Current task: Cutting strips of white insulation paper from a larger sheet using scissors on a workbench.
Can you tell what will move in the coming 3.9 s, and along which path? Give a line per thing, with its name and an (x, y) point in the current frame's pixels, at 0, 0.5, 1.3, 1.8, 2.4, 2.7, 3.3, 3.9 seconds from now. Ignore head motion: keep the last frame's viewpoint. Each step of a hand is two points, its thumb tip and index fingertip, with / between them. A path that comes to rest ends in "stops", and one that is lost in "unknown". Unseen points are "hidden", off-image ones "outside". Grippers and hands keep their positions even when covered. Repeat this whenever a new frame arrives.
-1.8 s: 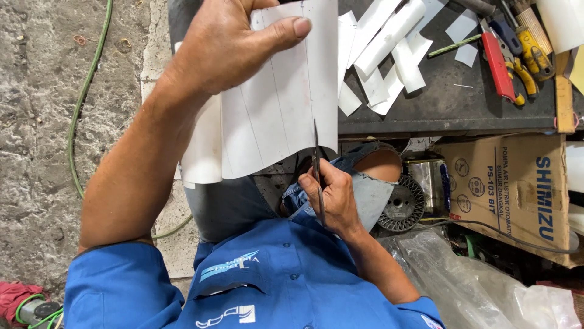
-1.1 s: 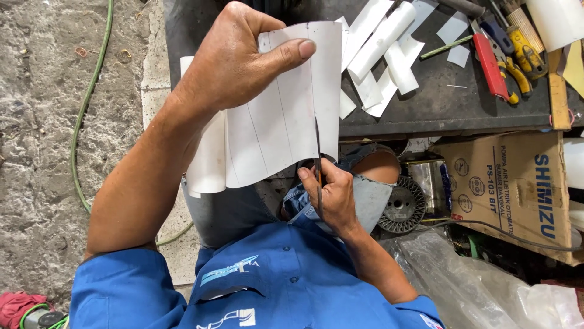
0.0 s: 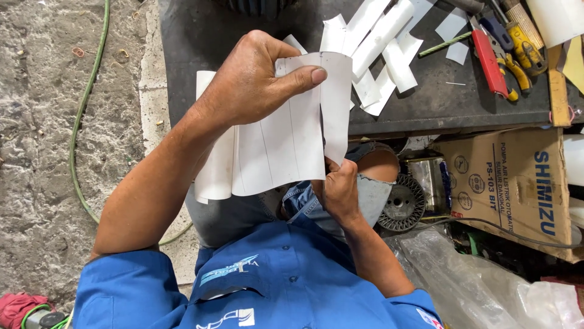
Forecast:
large white lined insulation paper sheet: (272, 135) (275, 139) (273, 140) (272, 140) (266, 139) (261, 138) (260, 117) (252, 111)
dark metal scissors: (324, 146) (328, 143) (326, 134) (326, 131) (326, 114) (324, 104) (322, 91) (328, 106)
white paper strip: hidden hidden hidden hidden hidden (332, 87) (346, 72) (346, 72)
left hand: (325, 73)/(316, 88) (329, 80)/(303, 104) (329, 87)/(289, 109) (327, 91)/(299, 106) (327, 89)/(284, 107) (324, 87)/(306, 90) (323, 59)/(307, 72) (298, 44)/(284, 43)
right hand: (307, 163)/(307, 162) (307, 159)/(310, 165) (312, 152)/(328, 171) (311, 145)/(311, 154) (312, 138)/(304, 137) (309, 135)/(309, 143) (306, 107)/(310, 127) (296, 131)/(309, 133)

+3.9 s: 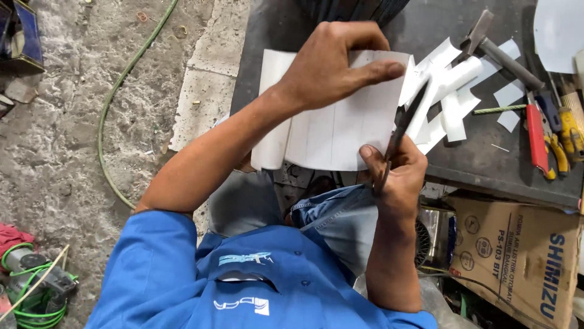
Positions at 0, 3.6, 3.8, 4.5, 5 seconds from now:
large white lined insulation paper sheet: (328, 117) hidden (338, 110) (340, 118) (342, 120)
dark metal scissors: (399, 133) (353, 177) (356, 178) (358, 177) (361, 174)
right hand: (362, 147)/(370, 152) (337, 190)/(342, 206) (340, 188)/(341, 202) (340, 182)/(349, 203) (343, 178)/(360, 202)

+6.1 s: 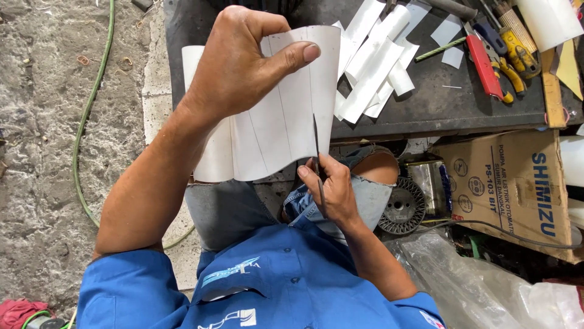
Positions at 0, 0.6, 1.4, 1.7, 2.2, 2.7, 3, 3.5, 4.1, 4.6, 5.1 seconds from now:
large white lined insulation paper sheet: (265, 111) (271, 121) (271, 120) (273, 122) (273, 122) (275, 128) (275, 126) (275, 125) (278, 127) (276, 129) (274, 132)
dark metal scissors: (318, 158) (321, 158) (317, 160) (319, 159) (318, 156) (322, 150) (321, 149) (325, 145) (328, 141) (326, 137) (323, 130)
left hand: (322, 47)/(269, 64) (328, 62)/(270, 77) (325, 63)/(274, 80) (327, 62)/(280, 82) (326, 64)/(289, 84) (330, 72)/(303, 89) (329, 72)/(305, 88) (306, 74)/(293, 89) (316, 78)/(301, 92) (312, 78)/(312, 91) (310, 82)/(313, 93)
right hand: (299, 167)/(307, 178) (304, 171)/(305, 180) (301, 170)/(320, 184) (302, 169)/(324, 184) (302, 164)/(319, 180) (304, 161)/(325, 176) (303, 163)/(320, 173) (308, 162)/(322, 171) (309, 158)/(324, 168) (314, 150)/(326, 168) (307, 144)/(317, 161)

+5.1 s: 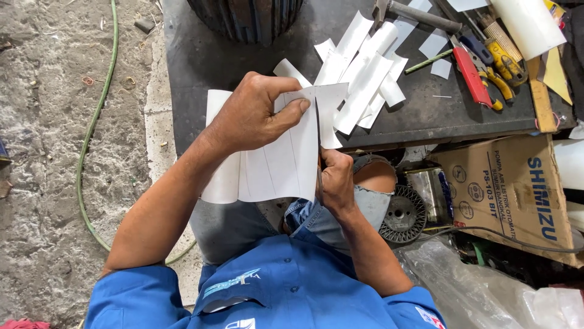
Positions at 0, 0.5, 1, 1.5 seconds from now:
large white lined insulation paper sheet: (270, 146) (264, 146) (263, 131) (254, 125)
dark metal scissors: (318, 142) (319, 128) (316, 102) (320, 124)
white paper strip: (331, 114) (327, 102) (320, 84) (320, 84)
left hand: (302, 98)/(306, 108) (305, 95)/(303, 107) (301, 75)/(302, 89) (301, 74)/(291, 67)
right hand: (303, 156)/(314, 172) (303, 141)/(312, 162) (307, 119)/(314, 145) (291, 143)/(301, 148)

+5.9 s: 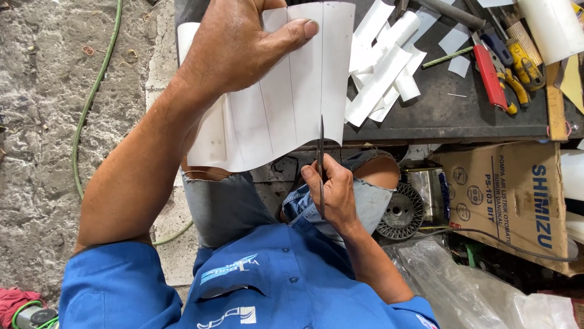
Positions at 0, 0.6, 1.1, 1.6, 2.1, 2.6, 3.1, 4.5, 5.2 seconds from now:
large white lined insulation paper sheet: (267, 93) (274, 97) (273, 98) (273, 101) (263, 103) (264, 116) (267, 113) (279, 125) (278, 127)
dark metal scissors: (321, 155) (326, 152) (325, 149) (328, 150) (319, 156) (315, 161) (320, 165) (327, 148) (331, 148)
left hand: (311, 21)/(295, 15) (321, 32)/(264, 54) (320, 35)/(254, 53) (320, 37)/(266, 64) (323, 49)/(259, 66) (326, 67)/(276, 85) (324, 71)/(289, 84) (331, 72)/(285, 91) (334, 75)/(289, 96)
right hand: (304, 166)/(312, 179) (309, 160)/(327, 181) (308, 156)/(329, 177) (310, 159)/(317, 175) (306, 173)/(303, 183) (309, 180)/(296, 188) (330, 186)/(305, 202) (310, 160)/(327, 175) (312, 156)/(330, 173)

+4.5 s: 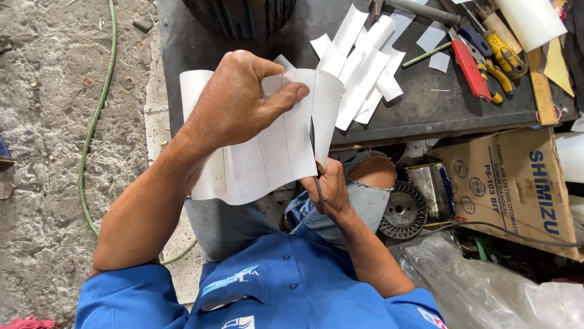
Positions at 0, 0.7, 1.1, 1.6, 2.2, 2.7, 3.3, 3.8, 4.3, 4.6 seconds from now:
large white lined insulation paper sheet: (260, 139) (260, 140) (263, 144) (263, 145) (260, 150) (250, 145) (251, 137) (244, 132) (249, 124) (226, 123)
dark metal scissors: (315, 155) (319, 155) (319, 150) (321, 143) (320, 130) (311, 119) (308, 114) (316, 119) (338, 140) (337, 139)
white paper strip: hidden hidden hidden hidden (329, 122) (323, 113) (320, 106) (340, 32) stops
left hand: (305, 84)/(263, 106) (307, 87)/(267, 111) (311, 94)/(285, 116) (311, 97)/(273, 120) (301, 96)/(284, 110) (292, 92)/(283, 94) (291, 86)/(287, 89) (285, 78)/(245, 95) (264, 78)/(241, 85) (261, 77)/(208, 97)
right hand: (299, 169)/(317, 182) (301, 164)/(321, 180) (308, 160)/(324, 176) (312, 160)/(328, 159) (313, 155)/(327, 148) (300, 141)/(313, 157) (293, 124)/(300, 155) (281, 150)/(301, 160) (296, 147)/(309, 153) (296, 154)/(306, 168)

